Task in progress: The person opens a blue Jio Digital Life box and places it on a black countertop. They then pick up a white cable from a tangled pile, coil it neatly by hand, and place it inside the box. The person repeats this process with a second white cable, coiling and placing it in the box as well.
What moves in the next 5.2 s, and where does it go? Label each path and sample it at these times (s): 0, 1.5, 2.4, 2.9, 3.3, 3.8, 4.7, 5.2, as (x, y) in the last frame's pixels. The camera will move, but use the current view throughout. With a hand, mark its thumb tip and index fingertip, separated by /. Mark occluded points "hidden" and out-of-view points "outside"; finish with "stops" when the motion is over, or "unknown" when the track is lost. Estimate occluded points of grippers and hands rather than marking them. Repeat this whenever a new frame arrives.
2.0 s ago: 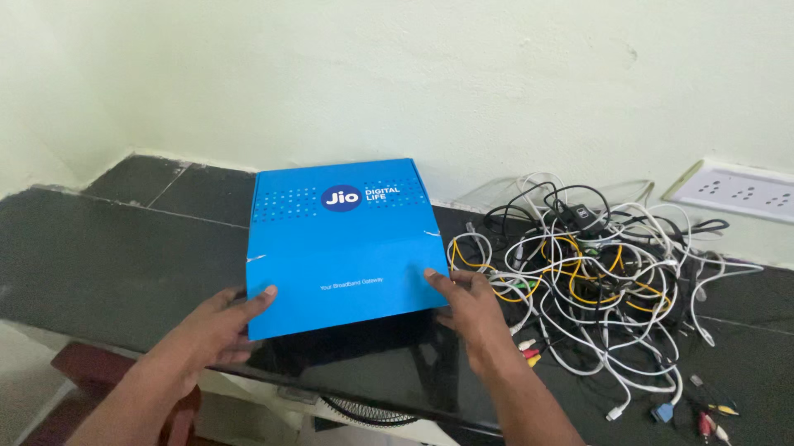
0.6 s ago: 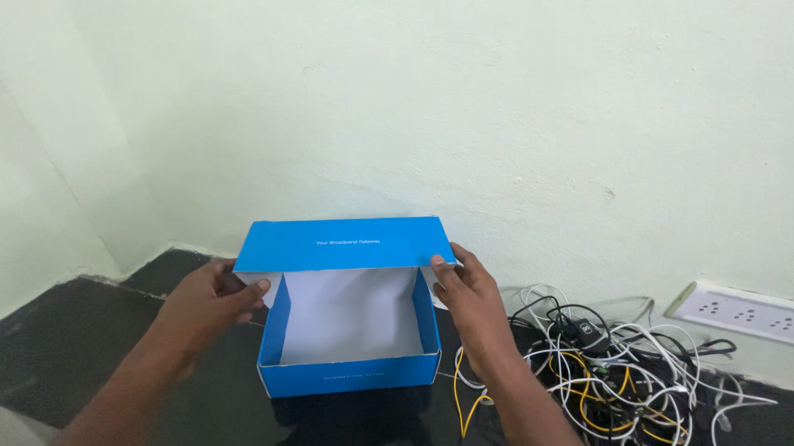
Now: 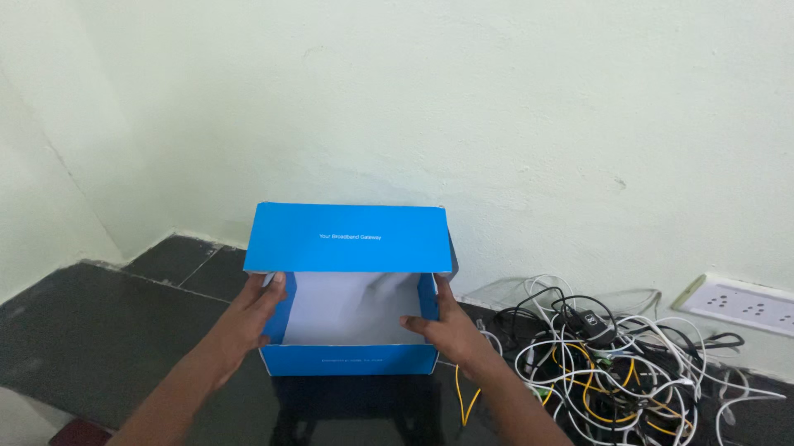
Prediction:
blue Jio cardboard box: (351, 295) (351, 364) (351, 374) (357, 368) (352, 364) (339, 380) (333, 415) (333, 415)
left hand: (284, 270)/(263, 262) (270, 346)/(259, 326) (247, 322)/(245, 315) (265, 292)/(261, 280) (275, 285)/(263, 261) (286, 311)/(266, 291) (392, 381)/(402, 358) outside/(417, 422)
right hand: (401, 319)/(441, 271) (433, 429)/(457, 359) (438, 357)/(459, 318) (441, 310)/(458, 279) (434, 303)/(446, 270) (438, 364)/(445, 329) (514, 394)/(501, 352) outside/(592, 435)

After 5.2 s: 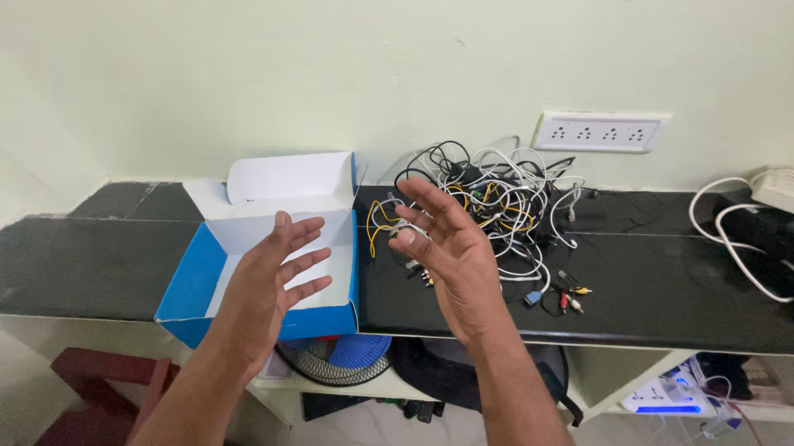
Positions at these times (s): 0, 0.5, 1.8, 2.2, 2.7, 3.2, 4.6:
left hand: (278, 216)/(315, 228) (223, 224)/(285, 219) (330, 156)/(361, 162) (407, 139)/(425, 145) (439, 144)/(447, 152) (418, 176)/(425, 188) (449, 183)/(443, 172)
right hand: (406, 238)/(412, 187) (394, 241)/(394, 208) (442, 177)/(443, 162) (491, 144)/(480, 137) (511, 155)/(499, 150) (485, 177)/(473, 173) (472, 163)/(463, 171)

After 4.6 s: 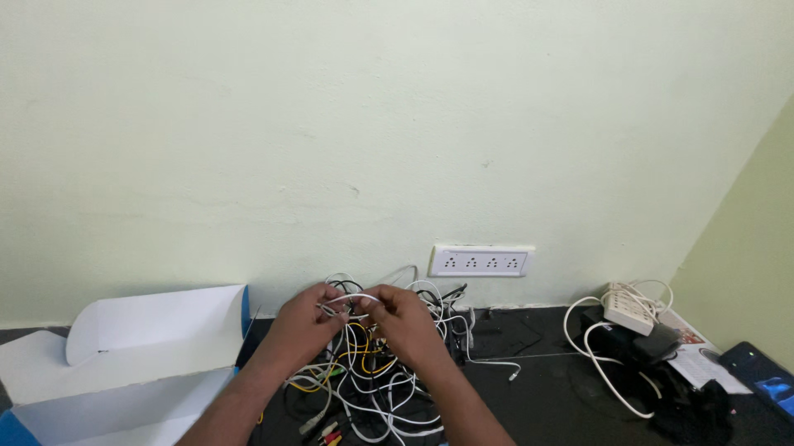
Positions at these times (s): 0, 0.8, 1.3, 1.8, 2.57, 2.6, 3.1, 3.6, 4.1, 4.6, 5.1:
white charging cable: (352, 297) (382, 265) (407, 250) (346, 272) (363, 330) (363, 332) (338, 346) (264, 437) outside outside outside
left hand: (344, 317)/(339, 304) (347, 278)/(355, 255) (364, 322)/(362, 322) (350, 289)/(349, 288) (355, 336)/(364, 344) (353, 336)/(364, 346) (297, 355)/(320, 356) (246, 437)/(270, 441) outside outside outside
right hand: (365, 301)/(357, 305) (366, 288)/(357, 292) (399, 254)/(379, 256) (379, 340)/(361, 326) (361, 344)/(364, 321) (358, 347)/(361, 321) (409, 323)/(401, 313) outside/(299, 382) outside outside outside

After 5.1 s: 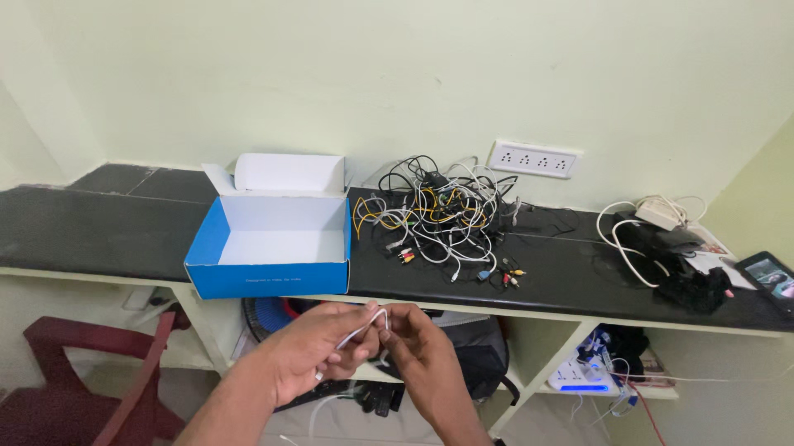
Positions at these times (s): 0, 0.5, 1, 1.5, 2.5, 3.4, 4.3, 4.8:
white charging cable: (375, 322) (383, 331) (387, 343) (408, 336) (401, 344) (407, 320) (365, 326) (389, 330)
left hand: (374, 307)/(378, 334) (368, 282)/(378, 305) (373, 331)/(383, 310) (408, 321)/(425, 348) (399, 318)/(428, 333) (404, 302)/(422, 322) (360, 306)/(371, 295) (389, 323)/(399, 330)
right hand: (384, 334)/(379, 316) (389, 363)/(380, 355) (410, 349)/(418, 361) (433, 320)/(431, 319) (430, 320)/(407, 320) (431, 306)/(417, 303) (393, 361)/(392, 373) (414, 328)/(409, 332)

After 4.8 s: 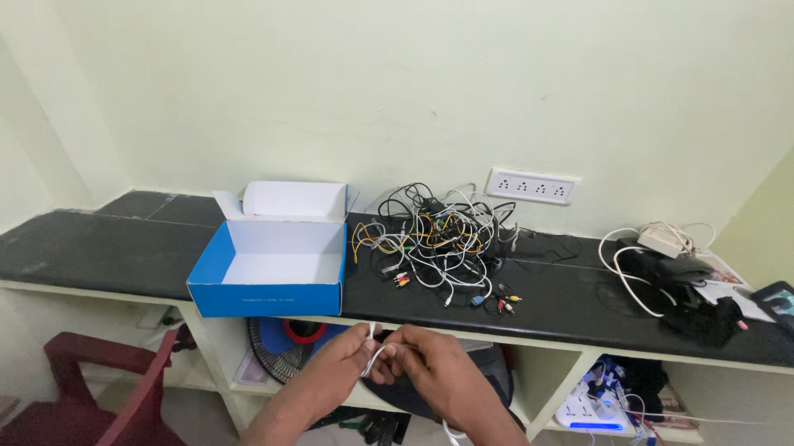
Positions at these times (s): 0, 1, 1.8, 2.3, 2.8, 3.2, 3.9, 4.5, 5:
white charging cable: (371, 352) (353, 340) (378, 350) (356, 333) (344, 351) (371, 366) (374, 375) (383, 369) (375, 365)
left hand: (374, 345)/(385, 352) (347, 305)/(364, 310) (375, 326)/(402, 353) (357, 309)/(376, 312) (351, 338)/(366, 338) (374, 337)/(384, 382) (385, 365)/(390, 389) (380, 354)/(386, 343) (370, 349)/(370, 355)
right hand: (391, 350)/(387, 353) (360, 386)/(360, 391) (411, 322)/(406, 321) (369, 367)/(370, 380) (374, 375)/(381, 378) (384, 355)/(382, 351) (388, 349)/(384, 351) (403, 344)/(393, 344) (380, 379)/(385, 364)

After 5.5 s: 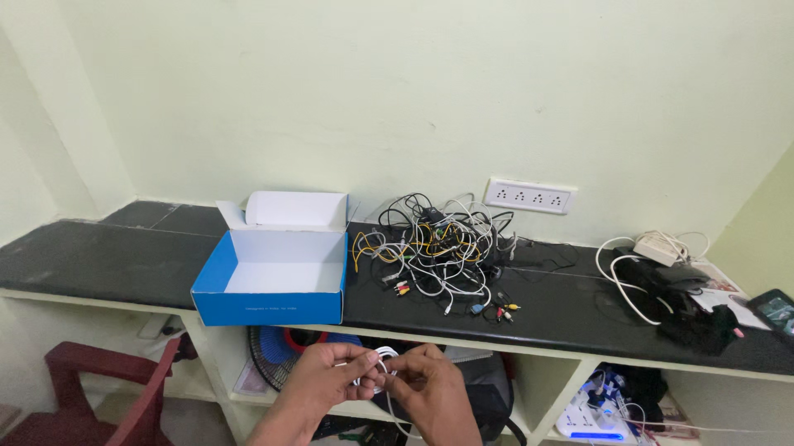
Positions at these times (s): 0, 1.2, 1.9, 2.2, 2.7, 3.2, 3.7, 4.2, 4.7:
white charging cable: (381, 368) (379, 358) (373, 367) (376, 363) (371, 376) (382, 386) (387, 383) (385, 395) (353, 367)
left hand: (370, 357)/(376, 367) (375, 348)/(379, 340) (372, 348)/(375, 350) (370, 346)/(376, 343) (384, 366)/(381, 381) (379, 372)/(384, 374) (389, 364)/(398, 352) (386, 365)/(393, 373) (358, 343)/(353, 357)
right hand: (386, 377)/(387, 363) (405, 355)/(397, 357) (411, 349)/(396, 340) (421, 353)/(403, 333) (402, 355)/(394, 351) (406, 356)/(392, 354) (411, 365)/(397, 366) (401, 383)/(387, 373) (417, 365)/(412, 361)

